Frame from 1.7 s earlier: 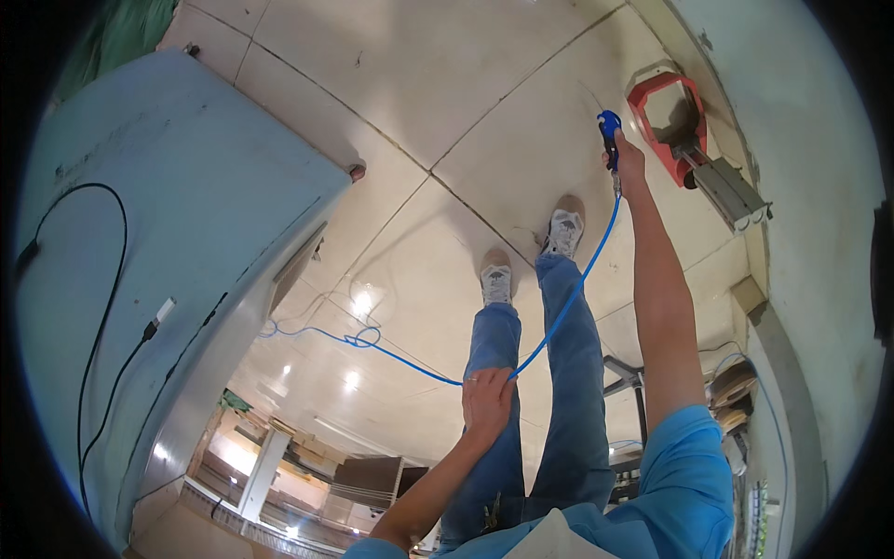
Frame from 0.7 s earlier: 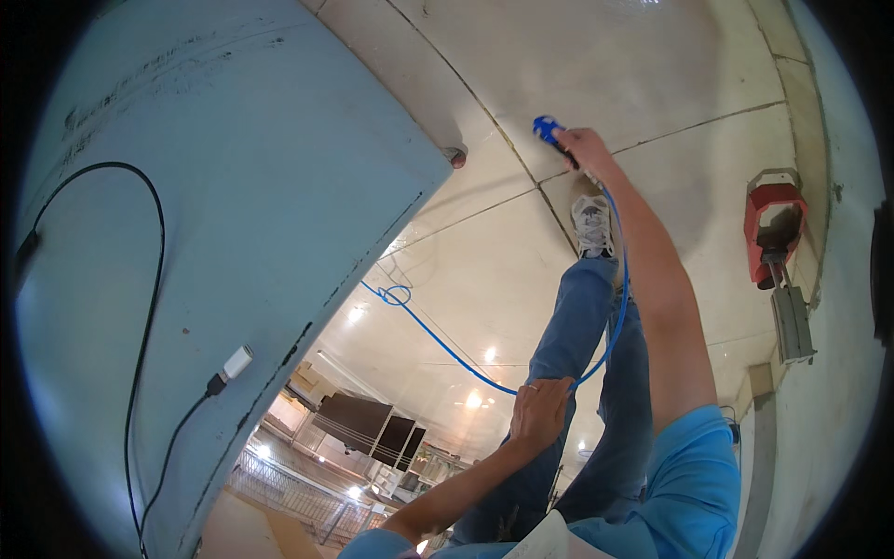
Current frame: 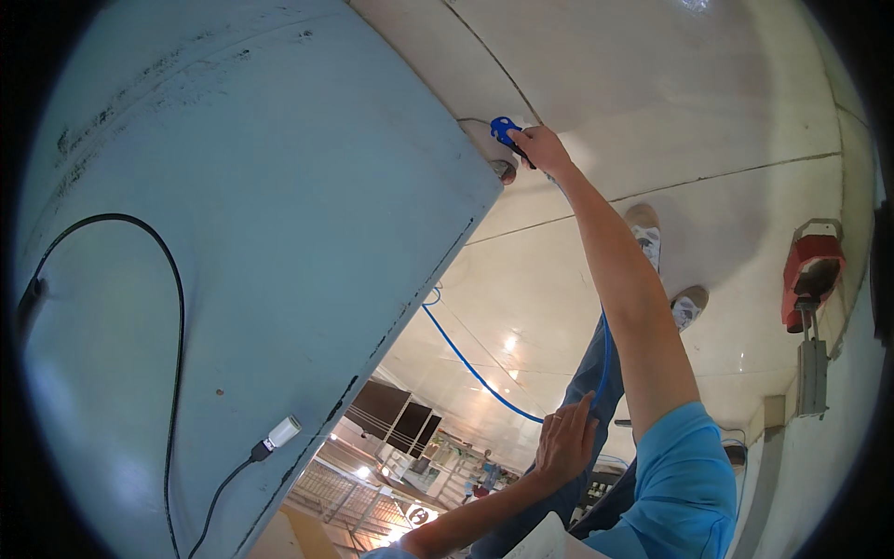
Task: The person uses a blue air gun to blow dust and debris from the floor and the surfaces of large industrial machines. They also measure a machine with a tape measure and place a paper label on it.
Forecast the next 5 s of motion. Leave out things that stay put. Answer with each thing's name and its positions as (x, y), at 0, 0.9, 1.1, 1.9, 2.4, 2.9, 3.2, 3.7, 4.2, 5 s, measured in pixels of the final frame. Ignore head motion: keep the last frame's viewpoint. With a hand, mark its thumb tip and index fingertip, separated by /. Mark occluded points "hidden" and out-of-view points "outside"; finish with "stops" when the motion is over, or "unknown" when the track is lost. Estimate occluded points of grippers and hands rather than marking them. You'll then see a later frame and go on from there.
blue air gun: (507, 134) (495, 99) (523, 129) (574, 232) (533, 248) (531, 270) (681, 185) (767, 135) outside hidden
blue air hose: (598, 395) (595, 387) (609, 391) (623, 425) (553, 439) (549, 431) (627, 420) (650, 390) (680, 329) (788, 67)
left hand: (592, 420)/(586, 392) (594, 419)/(584, 383) (600, 424)/(597, 391) (604, 441)/(610, 426) (598, 442)/(601, 427) (603, 439)/(607, 427) (607, 434)/(613, 421) (624, 413)/(634, 397) (655, 359)/(661, 332) (826, 96)/(789, 65)
right hand: (511, 129)/(521, 151) (495, 96)/(508, 118) (523, 128)/(540, 149) (579, 233)/(581, 253) (533, 248)/(543, 268) (530, 272)/(542, 288) (686, 193)/(669, 208) (769, 138)/(755, 157) outside/(714, 26) unknown

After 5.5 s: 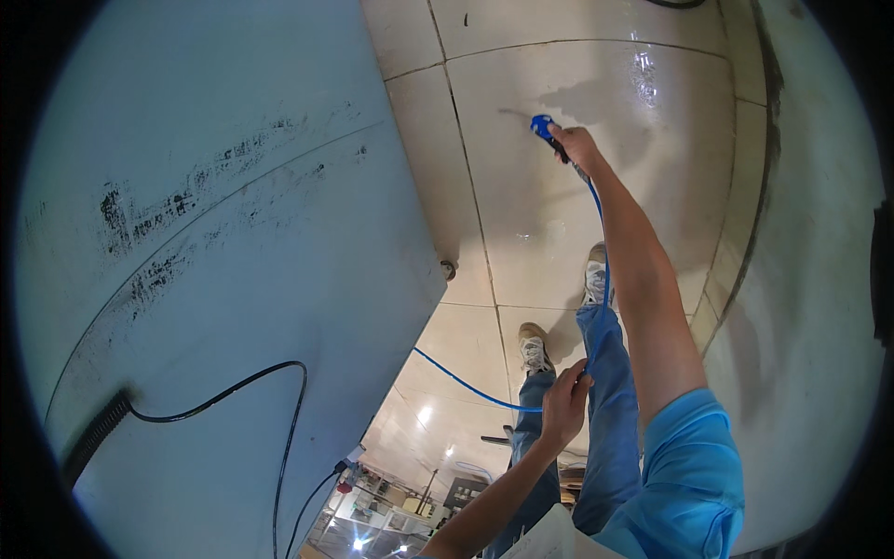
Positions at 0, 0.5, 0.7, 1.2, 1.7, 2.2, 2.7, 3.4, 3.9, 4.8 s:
blue air gun: (545, 129) (500, 103) (516, 118) (560, 316) (507, 358) (465, 368) (403, 337) (402, 320) (398, 285) (363, 301)
blue air hose: (591, 356) (532, 367) (495, 397) (445, 436) (408, 448) (365, 446) (341, 449) (331, 426) (325, 420) (331, 416)
left hand: (587, 377)/(584, 361) (533, 386)/(529, 372) (503, 403)/(497, 398) (434, 432)/(429, 432) (396, 443)/(395, 441) (350, 438)/(346, 436) (341, 450)/(340, 450) (337, 428)/(338, 429) (332, 417)/(333, 418) (333, 407)/(334, 406)
right hand: (546, 124)/(554, 149) (503, 102)/(501, 127) (520, 116)/(515, 140) (564, 317)/(561, 330) (510, 362)/(508, 369) (468, 369)/(464, 374) (405, 339)/(404, 342) (404, 320)/(400, 322) (401, 285)/(398, 290) (365, 302)/(365, 310)

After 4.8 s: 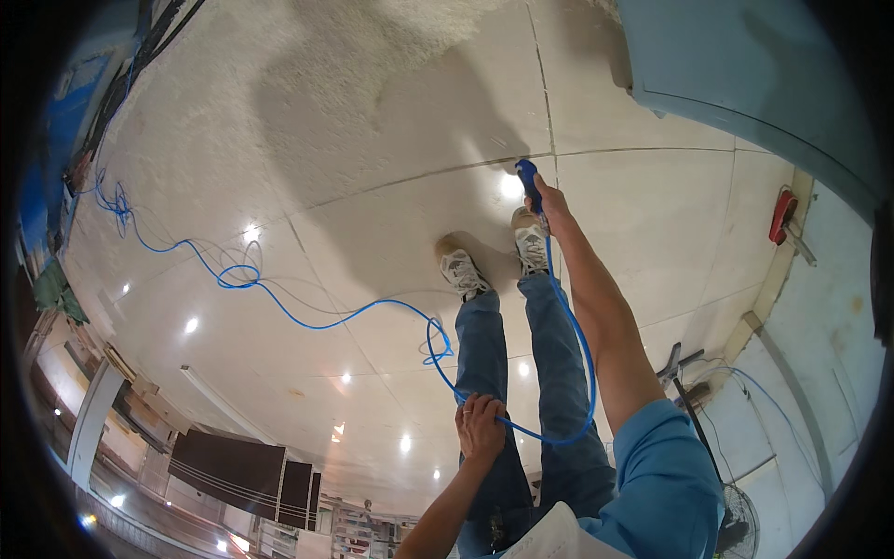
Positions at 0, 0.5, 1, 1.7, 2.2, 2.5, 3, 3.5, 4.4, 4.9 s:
blue air gun: (527, 175) (499, 129) (549, 107) (500, 169) (585, 203) (586, 158) (618, 107) (596, 82) (640, 257) hidden
blue air hose: (514, 426) (517, 422) (521, 417) (523, 419) (510, 402) (519, 414) (525, 408) (527, 406) (460, 493) (413, 533)
left hand: (499, 412)/(500, 408) (501, 406)/(500, 402) (502, 405)/(500, 400) (505, 408)/(508, 401) (498, 400)/(500, 391) (501, 399)/(500, 395) (506, 400)/(505, 396) (502, 399)/(506, 391) (447, 459)/(442, 457) (420, 458)/(422, 450)
right hand: (536, 173)/(528, 193) (509, 124)/(504, 146) (558, 105)/(544, 120) (510, 168)/(500, 189) (593, 198)/(574, 203) (597, 158)/(579, 170) (630, 109)/(609, 110) (604, 78)/(587, 90) (628, 302)/(623, 300) unknown

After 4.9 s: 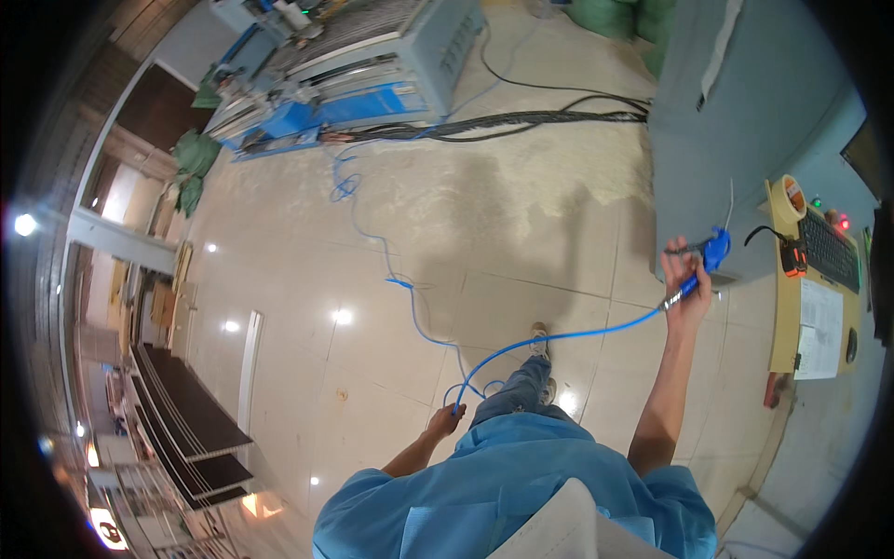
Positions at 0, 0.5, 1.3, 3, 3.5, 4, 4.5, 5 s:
blue air gun: (712, 253) (592, 382) (498, 230) (515, 339) (548, 351) (547, 369) (508, 428) (535, 391)
blue air hose: (471, 377) (484, 400) (412, 287) (542, 331) (567, 359) (566, 366) (551, 371) (513, 366)
left hand: (463, 406)/(460, 415) (472, 410)/(468, 406) (513, 252)/(506, 233) (592, 356)/(572, 352) (623, 375)/(609, 374) (607, 387)/(599, 399) (591, 429)/(588, 432) (552, 426)/(549, 428)
right hand: (696, 265)/(689, 258) (592, 376)/(588, 374) (484, 282)/(498, 266) (690, 423)/(693, 428) (691, 422)/(687, 424) (704, 420)/(700, 423) (732, 435)/(726, 425) (799, 408)/(795, 394)

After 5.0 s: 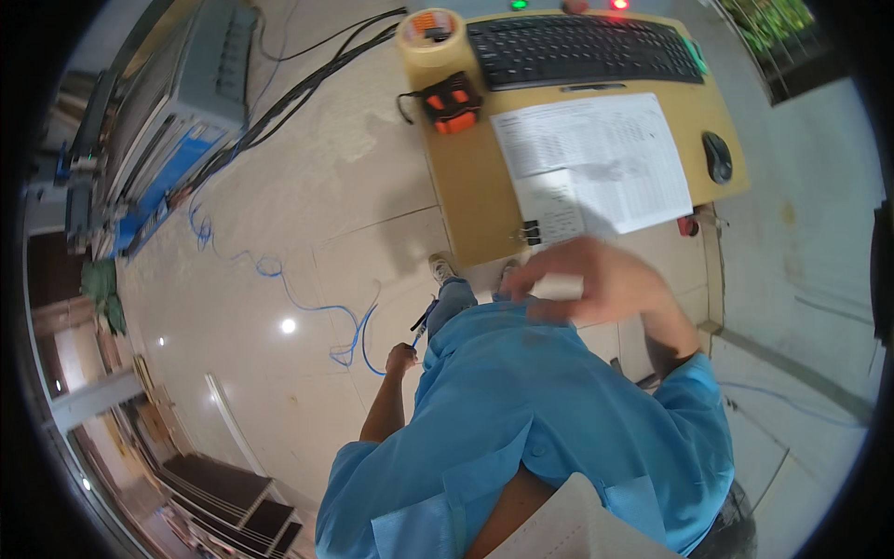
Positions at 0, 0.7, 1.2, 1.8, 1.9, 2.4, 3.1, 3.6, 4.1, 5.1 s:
blue air gun: (425, 316) (368, 345) stops
blue air hose: (349, 319) (185, 155) stops
orange and black tape measure: (450, 103) (430, 91) (298, 135) (234, 78) (229, 72) outside (193, 14) (191, 22) (197, 21) (214, 3)
left hand: (413, 353)/(414, 354) (350, 285)/(349, 283) (291, 124)/(303, 126) (227, 85)/(233, 86) (224, 76)/(231, 77) (165, 115)/(170, 113) (254, 77)/(260, 74) (208, 39)/(213, 40) (216, 16)/(219, 18) (203, 22)/(207, 20)
right hand: (540, 310)/(520, 290) (423, 112)/(433, 58) (291, 138)/(310, 127) (230, 73)/(235, 77) (221, 75)/(231, 77) (240, 3)/(246, 6) (194, 16)/(196, 18) (193, 21)/(192, 25) (198, 20)/(197, 25) (209, 3)/(214, 6)

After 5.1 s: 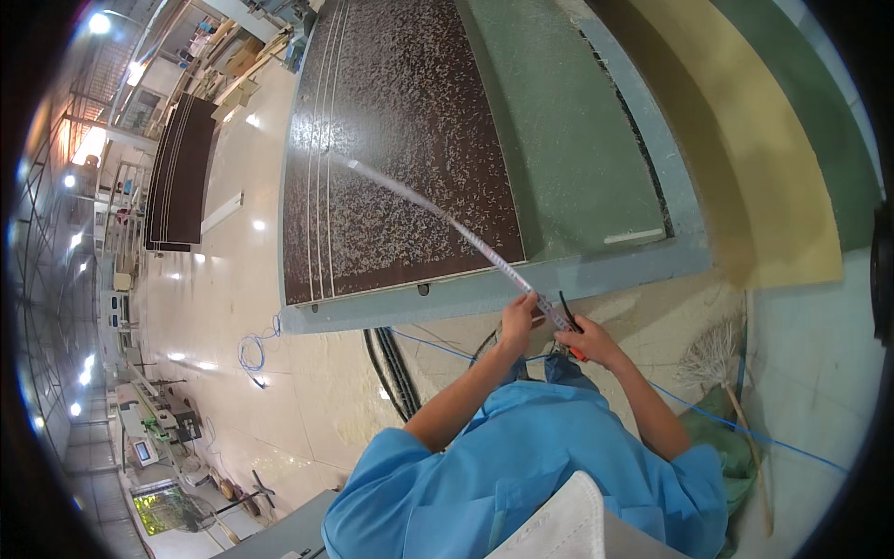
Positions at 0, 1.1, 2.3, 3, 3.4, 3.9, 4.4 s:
orange and black tape measure: (571, 337) (513, 213) (479, 88) (536, 298) (526, 297) (521, 297) (518, 299)
left hand: (531, 290)/(541, 295) (475, 215)/(484, 223) (425, 433)/(427, 433) (388, 358)/(390, 355) (385, 361)/(389, 358) (379, 364)/(382, 361) (378, 365)/(380, 361)
right hand: (561, 337)/(565, 331) (509, 185)/(511, 198) (469, 71)/(477, 83) (524, 284)/(536, 290) (514, 289)/(530, 287) stops

